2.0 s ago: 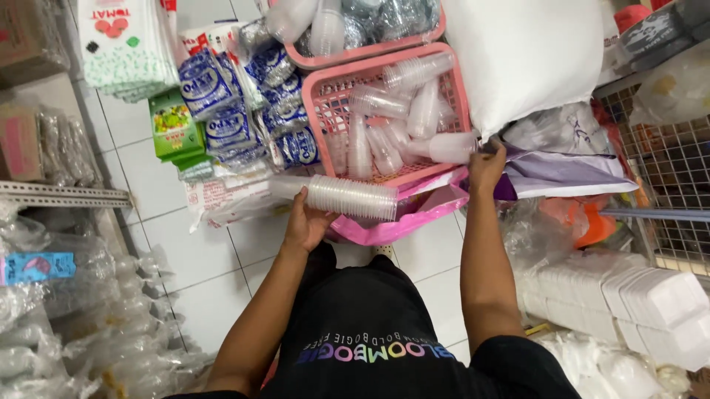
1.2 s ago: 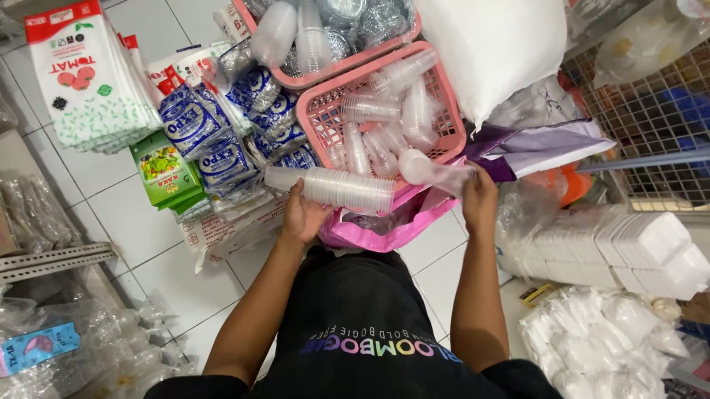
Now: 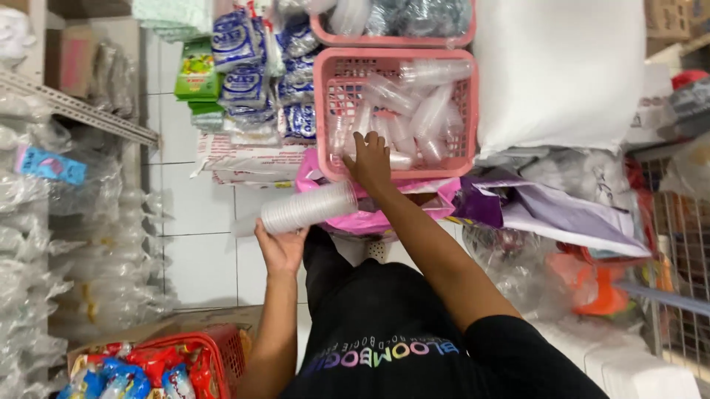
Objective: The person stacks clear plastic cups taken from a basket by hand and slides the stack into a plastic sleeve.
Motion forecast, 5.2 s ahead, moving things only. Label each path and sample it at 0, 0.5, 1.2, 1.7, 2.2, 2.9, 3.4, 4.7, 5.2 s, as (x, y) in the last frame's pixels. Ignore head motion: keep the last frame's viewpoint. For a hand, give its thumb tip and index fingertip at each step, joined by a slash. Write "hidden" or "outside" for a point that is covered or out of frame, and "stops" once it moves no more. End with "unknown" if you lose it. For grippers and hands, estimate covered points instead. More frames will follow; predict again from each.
long stack of clear plastic cups: (297, 209) (296, 206) (316, 139) (316, 136) (309, 133) (323, 169) (324, 195) (316, 134) (312, 135)
clear plastic cup: (394, 161) (400, 161) (408, 192) (368, 203) hidden hidden hidden hidden hidden
clear plastic cup: hidden hidden (434, 154) (434, 154) (434, 154) (439, 172) (417, 170) (377, 209) hidden
left hand: (256, 219)/(275, 202) (254, 213)/(274, 197) (284, 115)/(310, 119) (290, 101)/(317, 115) (281, 106)/(311, 116) (289, 151)/(315, 152) (286, 189)/(312, 180) (291, 100)/(322, 117) (283, 102)/(315, 116)
right hand: (346, 158)/(356, 137) (412, 152)/(409, 138) (414, 203)/(426, 179) (364, 197)/(376, 176) (347, 168)/(362, 149) (458, 166)/(468, 172) (434, 175)/(440, 165) (380, 208)/(397, 197) (398, 197)/(403, 187)

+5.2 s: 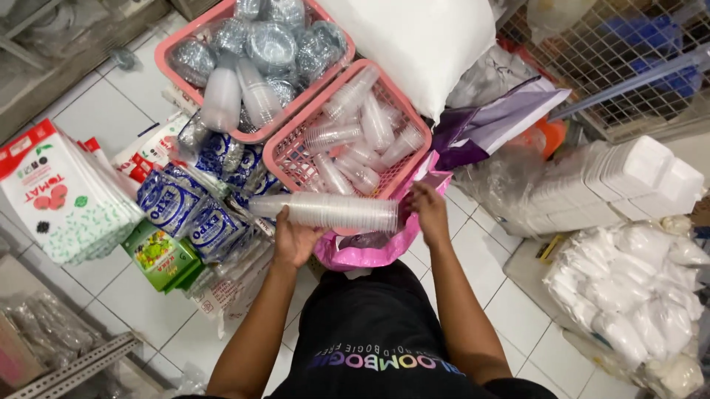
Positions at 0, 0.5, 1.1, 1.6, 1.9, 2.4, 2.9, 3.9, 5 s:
long stack of clear plastic cups: (325, 211) (319, 232) (363, 233) (324, 231) (318, 223) (311, 217) (300, 204) (263, 225) (320, 216)
clear plastic cup: (403, 145) (404, 153) (410, 165) (424, 186) (399, 218) hidden hidden hidden hidden
clear plastic cup: hidden hidden hidden (386, 176) (386, 176) (386, 176) (378, 166) (391, 166) (385, 219)
left hand: (284, 208)/(307, 195) (279, 246)/(299, 226) (332, 252)/(343, 230) (286, 245)/(303, 225) (278, 226)/(298, 209) (268, 214)/(292, 202) (257, 205)/(281, 190) (219, 237)/(241, 217) (274, 215)/(298, 199)
right hand: (419, 194)/(413, 184) (407, 152)/(416, 133) (414, 156)/(412, 141) (438, 156)/(437, 150) (411, 203)/(404, 193) (403, 180)/(413, 165) (381, 167)/(384, 156) (409, 166)/(406, 152) (400, 215)/(392, 197)

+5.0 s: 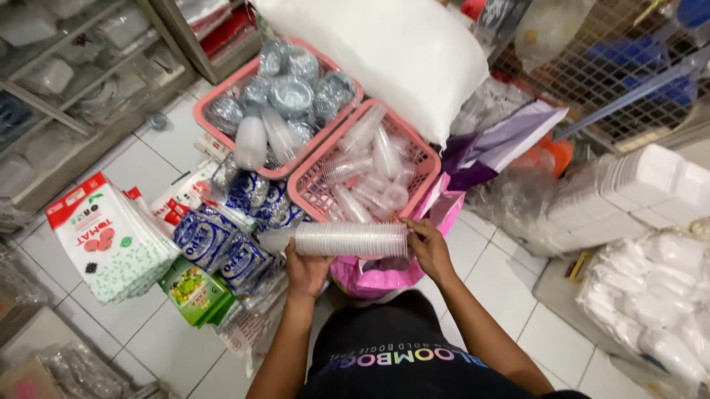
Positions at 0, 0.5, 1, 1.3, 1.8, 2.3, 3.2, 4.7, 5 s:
long stack of clear plastic cups: (334, 239) (311, 251) (310, 290) (286, 289) (309, 252) (307, 265) (297, 260) (330, 246) (338, 246)
clear plastic cup: (393, 197) (393, 197) (386, 194) (396, 193) (406, 227) hidden hidden hidden hidden
clear plastic cup: hidden hidden hidden hidden (374, 206) (374, 206) (393, 208) (396, 206) (427, 194)
left hand: (290, 240)/(313, 225) (270, 269)/(285, 249) (272, 322)/(281, 294) (242, 315)/(256, 289) (262, 261)/(282, 245) (261, 282)/(278, 261) (248, 271)/(269, 254) (286, 260)/(299, 242) (304, 270)/(309, 249)
right hand: (409, 234)/(401, 217) (397, 201)/(400, 186) (393, 187)/(389, 175) (411, 182)/(408, 171) (428, 225)/(425, 213) (387, 227)/(382, 214) (409, 208)/(412, 184) (408, 206)/(405, 186) (434, 188)/(428, 175)

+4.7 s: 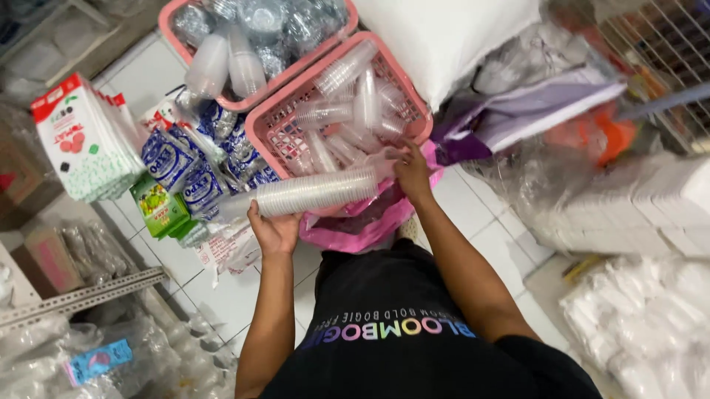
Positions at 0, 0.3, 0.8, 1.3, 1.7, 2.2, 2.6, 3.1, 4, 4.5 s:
long stack of clear plastic cups: (302, 194) (310, 195) (328, 225) (256, 231) (239, 214) (276, 196) (259, 190) (245, 194) (226, 225) (270, 223)
clear plastic cup: (383, 163) (415, 158) hidden hidden hidden hidden hidden hidden hidden hidden
clear plastic cup: hidden hidden hidden (362, 145) (365, 143) (350, 198) (364, 202) (305, 175) hidden hidden
clear plastic cup: hidden hidden hidden hidden hidden hidden hidden hidden (337, 176) (356, 185)
left hand: (251, 202)/(272, 184) (266, 215)/(280, 193) (281, 243)/(298, 221) (205, 252)/(225, 229) (184, 229)/(208, 209) (227, 199)/(250, 187) (208, 198)/(232, 185) (193, 208)/(220, 195) (173, 250)/(195, 229) (218, 245)/(237, 223)
right hand: (400, 164)/(403, 141) (429, 151)/(427, 133) (395, 158)/(399, 144) (360, 167)/(376, 132) (359, 162)/(377, 128) (355, 176)/(351, 176) (411, 174)/(385, 180) (319, 170)/(315, 174) (342, 171)/(342, 163) (362, 178)/(364, 161)

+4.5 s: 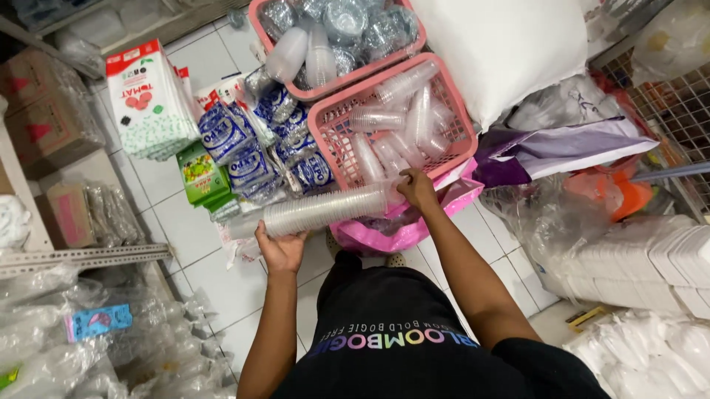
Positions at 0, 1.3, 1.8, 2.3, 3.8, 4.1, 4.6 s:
long stack of clear plastic cups: (309, 212) (499, 331) (479, 346) (424, 387) (526, 380) outside (520, 370)
clear plastic sleeve: hidden hidden hidden hidden (554, 276) (575, 283) (615, 297)
left hand: (259, 222)/(277, 205) (472, 257)/(459, 283) (388, 249)/(390, 243) (378, 239)/(381, 236) (478, 233)/(522, 225) (503, 216)/(533, 201) (598, 339)/(652, 311)
right hand: (399, 187)/(403, 172) (503, 267)/(479, 238) (498, 279)/(484, 257) (463, 330)/(459, 309) (622, 360)/(602, 329) outside/(626, 364) (635, 341)/(597, 303)

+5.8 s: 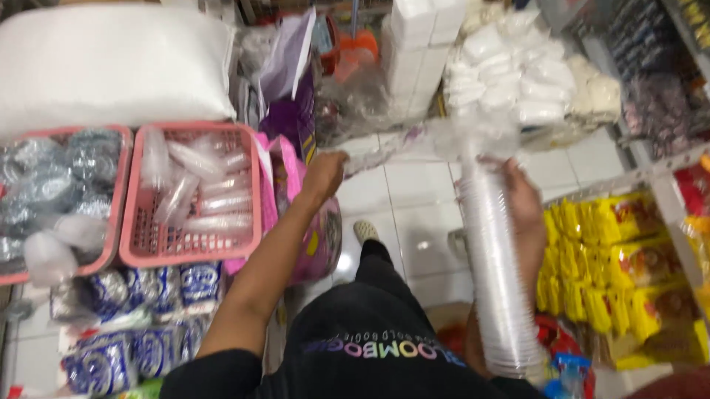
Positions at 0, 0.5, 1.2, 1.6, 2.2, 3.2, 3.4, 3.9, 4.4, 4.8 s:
long stack of clear plastic cups: (496, 255) (468, 273) (416, 257) (425, 258) (433, 267) (382, 179) (369, 173) (365, 189) (334, 215) (312, 194)
clear plastic sleeve: (416, 144) (408, 144) (399, 204) (421, 243) (435, 267) (414, 166) (399, 163) (415, 138) (294, 114) (266, 114)
left hand: (338, 163)/(346, 158) (417, 177)/(437, 138) (443, 230)/(451, 219) (432, 270)/(431, 257) (420, 273)/(418, 260) (429, 191)/(426, 176) (463, 202)/(464, 185) (373, 204)/(324, 133) (329, 223)/(329, 185) (333, 202)/(303, 179)
right hand: (512, 158)/(478, 160) (467, 161)/(434, 175) (366, 164)/(349, 165) (389, 201)/(375, 206) (425, 239)/(422, 240) (376, 203)/(386, 179) (359, 197)/(375, 177) (352, 205)/(364, 171) (349, 192)/(379, 144) (336, 213)/(334, 188)

